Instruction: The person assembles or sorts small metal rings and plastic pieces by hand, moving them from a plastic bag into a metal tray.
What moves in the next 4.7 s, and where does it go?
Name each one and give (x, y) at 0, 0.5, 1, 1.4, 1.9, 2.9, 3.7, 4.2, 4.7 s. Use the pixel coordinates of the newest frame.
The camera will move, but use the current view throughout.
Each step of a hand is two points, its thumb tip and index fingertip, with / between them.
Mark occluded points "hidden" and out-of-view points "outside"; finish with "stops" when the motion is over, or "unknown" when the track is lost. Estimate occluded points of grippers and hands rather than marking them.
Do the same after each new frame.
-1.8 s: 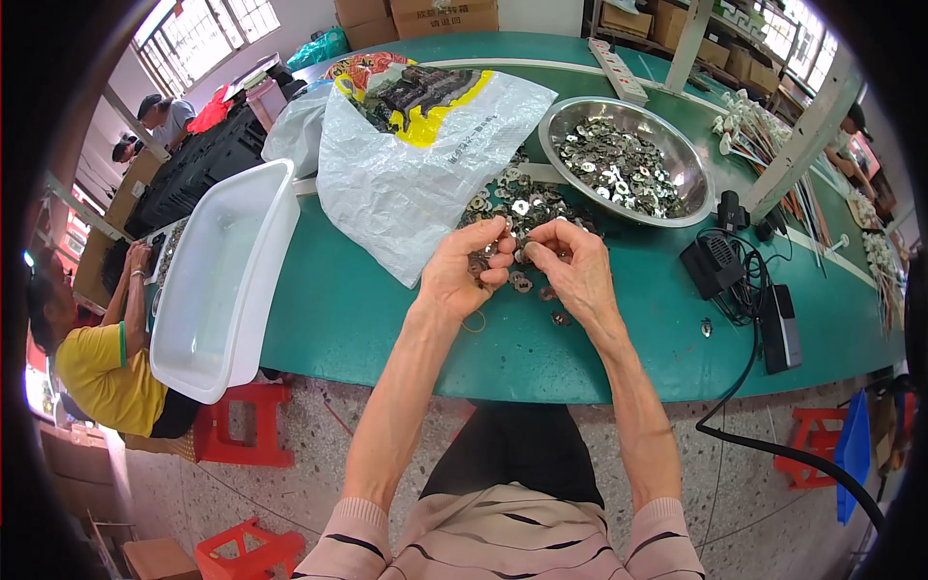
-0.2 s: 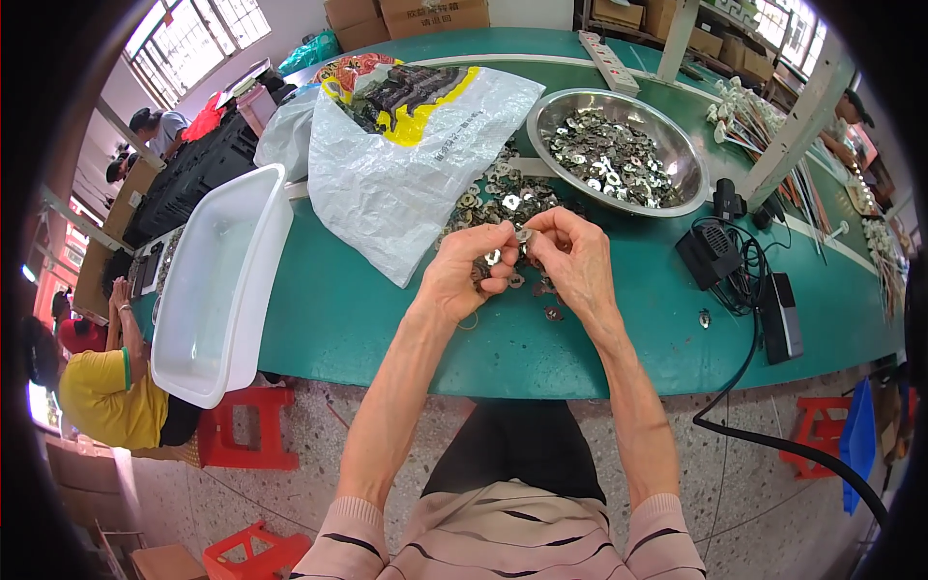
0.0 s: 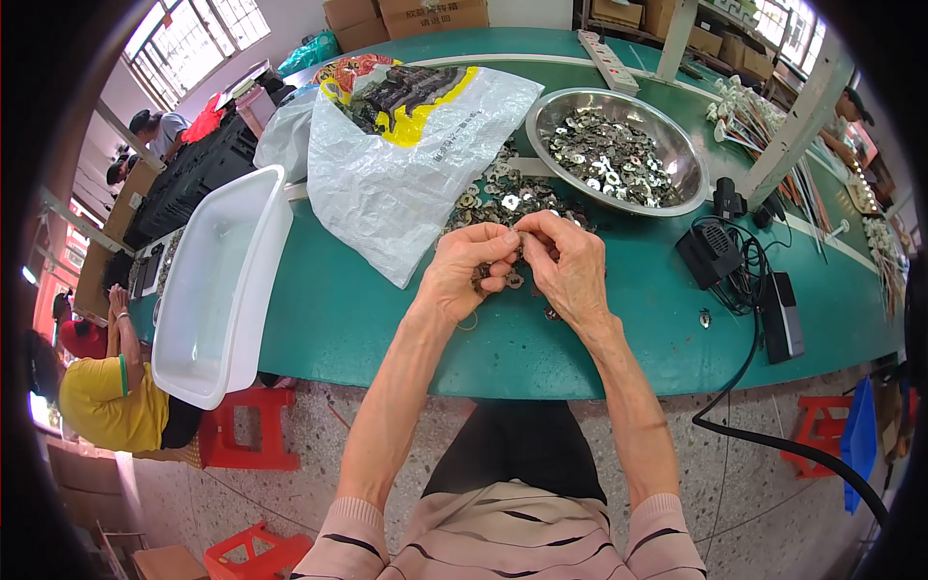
handful of small metal rings: (480, 273) (482, 278) (483, 275) (470, 262) (480, 275) (460, 246) (479, 275) (479, 274) (469, 261)
left hand: (510, 230)/(512, 238) (520, 242)/(512, 243) (522, 247)/(512, 238) (494, 225)/(502, 219) (508, 231)/(511, 233) (465, 212)/(477, 214) (515, 240)/(516, 230) (511, 237)/(511, 235) (487, 224)/(497, 227)
right hand: (528, 234)/(526, 228) (537, 227)/(541, 227) (533, 228)/(535, 234) (528, 236)/(527, 228) (526, 235)/(526, 229) (518, 266)/(525, 263) (528, 239)/(527, 236) (525, 239)/(526, 233) (518, 262)/(519, 250)

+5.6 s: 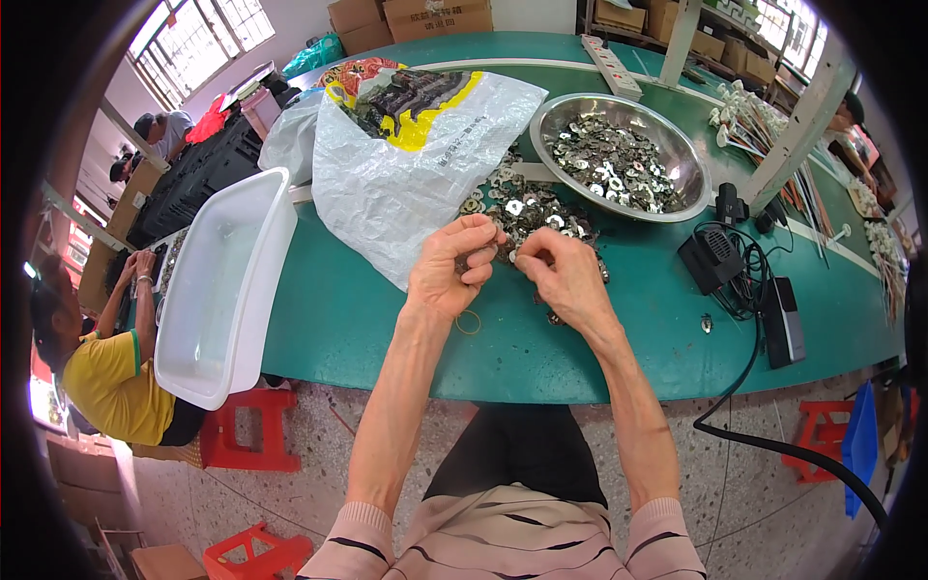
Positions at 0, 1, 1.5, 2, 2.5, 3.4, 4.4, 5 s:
handful of small metal rings: (463, 262) (483, 279) (484, 282) (461, 268) hidden hidden hidden hidden
left hand: (484, 225)/(489, 222) (518, 241)/(521, 243) (521, 246)/(519, 242) (487, 226)/(487, 223) (582, 99)/(579, 98) (639, 130)/(638, 111) (501, 234)/(504, 225) (536, 271)/(545, 256)
right hand: (522, 266)/(525, 263) (540, 236)/(537, 233) (523, 254)/(528, 236) (521, 251)/(525, 238) (505, 267)/(503, 257) (511, 262)/(509, 257) (545, 301)/(548, 295) (552, 261)/(546, 269)

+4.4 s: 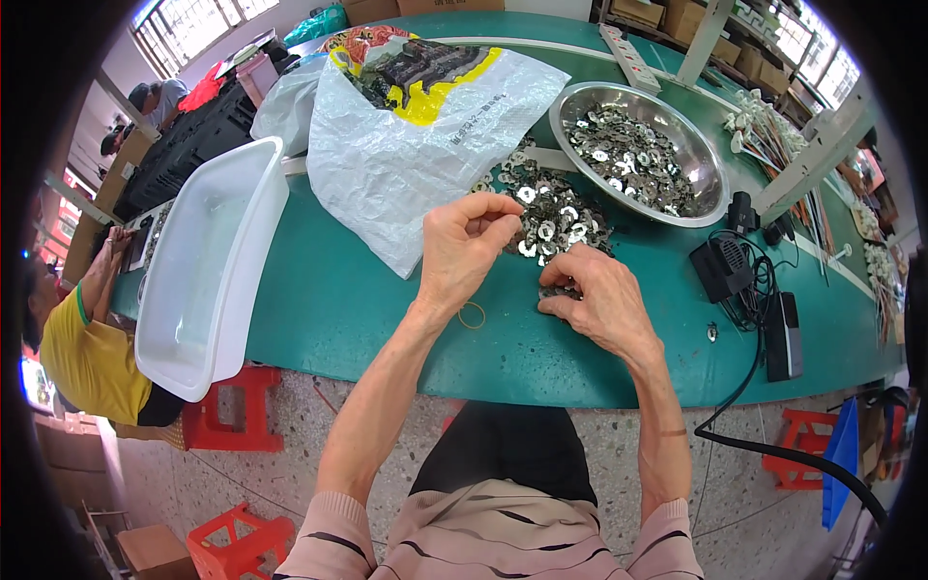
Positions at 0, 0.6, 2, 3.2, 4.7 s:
left hand: (513, 222)/(517, 213) (549, 265)/(559, 249) (515, 223)/(524, 223) (552, 271)/(554, 268) (545, 250)/(544, 238)
right hand: (553, 297)/(557, 291) (568, 256)/(559, 264) (553, 298)/(557, 293) (574, 260)/(567, 265) (565, 266)/(566, 269)

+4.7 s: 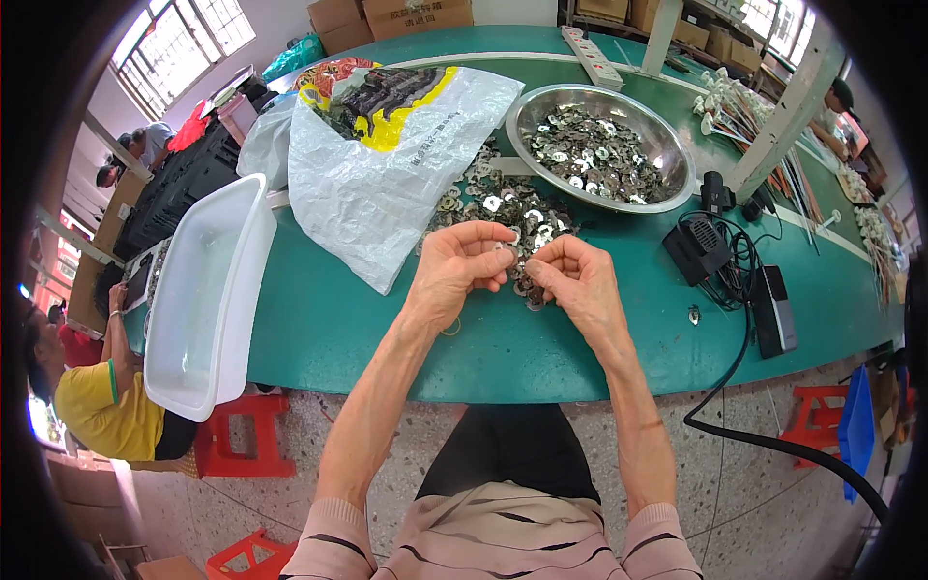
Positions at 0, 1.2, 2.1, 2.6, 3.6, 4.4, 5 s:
small shiny metal ring: hidden (495, 244) (499, 250) (502, 254) (515, 252) hidden hidden
left hand: (509, 254)/(509, 243) (485, 230)/(491, 233) (494, 242)/(498, 239) (500, 250)/(504, 244) (506, 250)/(512, 252) (486, 240)/(495, 241) (486, 244)/(488, 237)
right hand: (530, 267)/(533, 269) (531, 282)/(538, 273) (534, 277)/(541, 266) (552, 253)/(550, 243) (537, 255)/(534, 252) (532, 285)/(534, 270) (534, 277)/(533, 272)

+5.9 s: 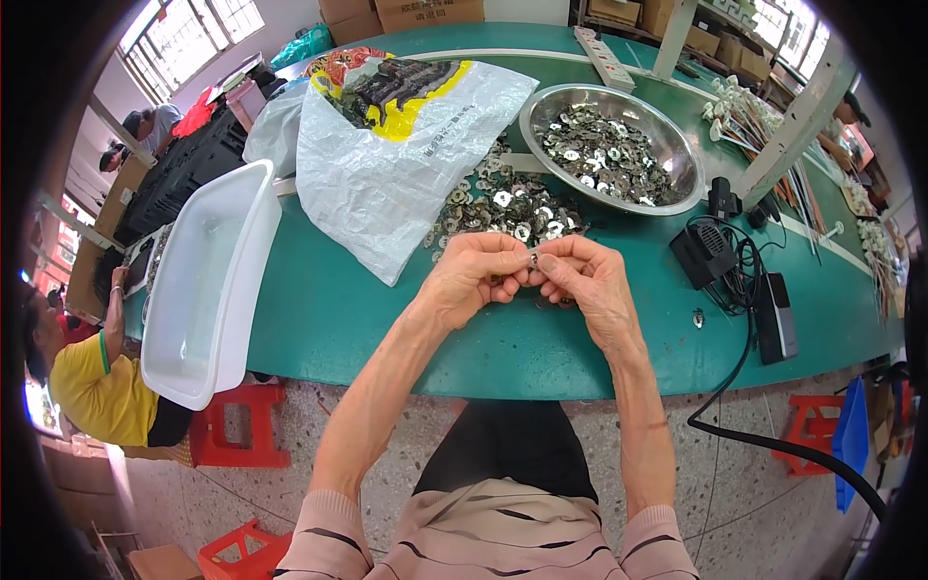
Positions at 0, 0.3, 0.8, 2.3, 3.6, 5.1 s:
left hand: (524, 251)/(525, 258) (517, 249)/(519, 258) (498, 239)/(504, 246) (520, 249)/(522, 257) (504, 238)/(510, 232) (529, 256)/(528, 262)
right hand: (543, 259)/(539, 257) (547, 257)/(535, 254) (530, 281)/(534, 274) (547, 257)/(541, 250) (538, 273)/(541, 275) (544, 261)/(542, 258)

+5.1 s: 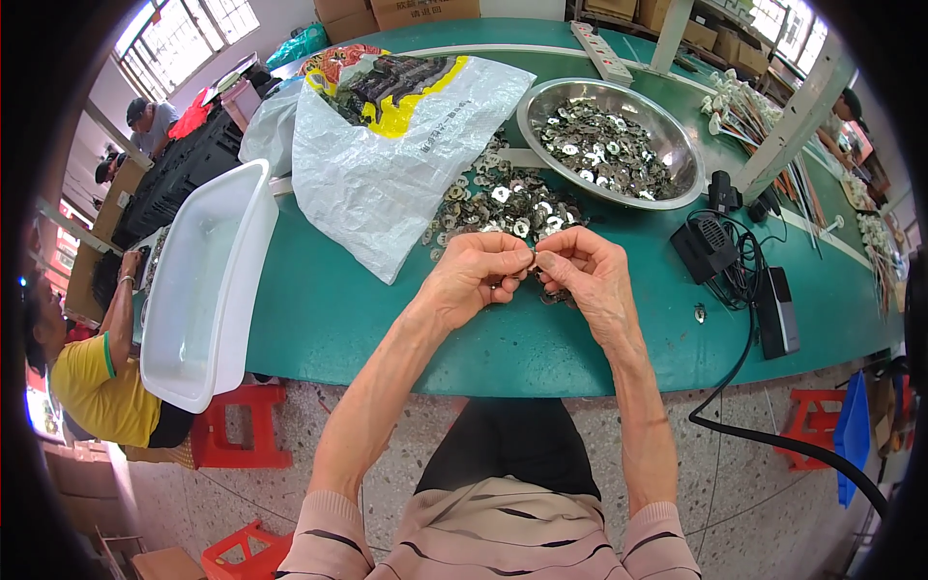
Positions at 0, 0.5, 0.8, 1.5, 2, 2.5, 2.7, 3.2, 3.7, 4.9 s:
small bunch of metal rings: (493, 281) (479, 255) (479, 253) (488, 260) (488, 266) (488, 271) (492, 265) (482, 259) (478, 258) (488, 275)
small shiny metal ring: hidden (520, 259) (519, 265) (518, 264) (543, 254) (526, 248) (521, 245) hidden hidden hidden
left hand: (527, 251)/(527, 258) (492, 223)/(495, 230) (490, 222)/(494, 227) (504, 234)/(512, 230) (531, 256)/(533, 249) (514, 239)/(520, 246) (509, 235)/(517, 242) (489, 235)/(497, 234) (499, 235)/(507, 227) (524, 246)/(523, 242)
right hand: (542, 256)/(541, 254) (536, 270)/(540, 257) (538, 271)/(542, 265) (534, 267)/(547, 266) (535, 269)/(549, 253) (536, 260)/(543, 241) (544, 266)/(544, 248) (534, 280)/(539, 269) (537, 256)/(538, 248) (535, 264)/(543, 259)

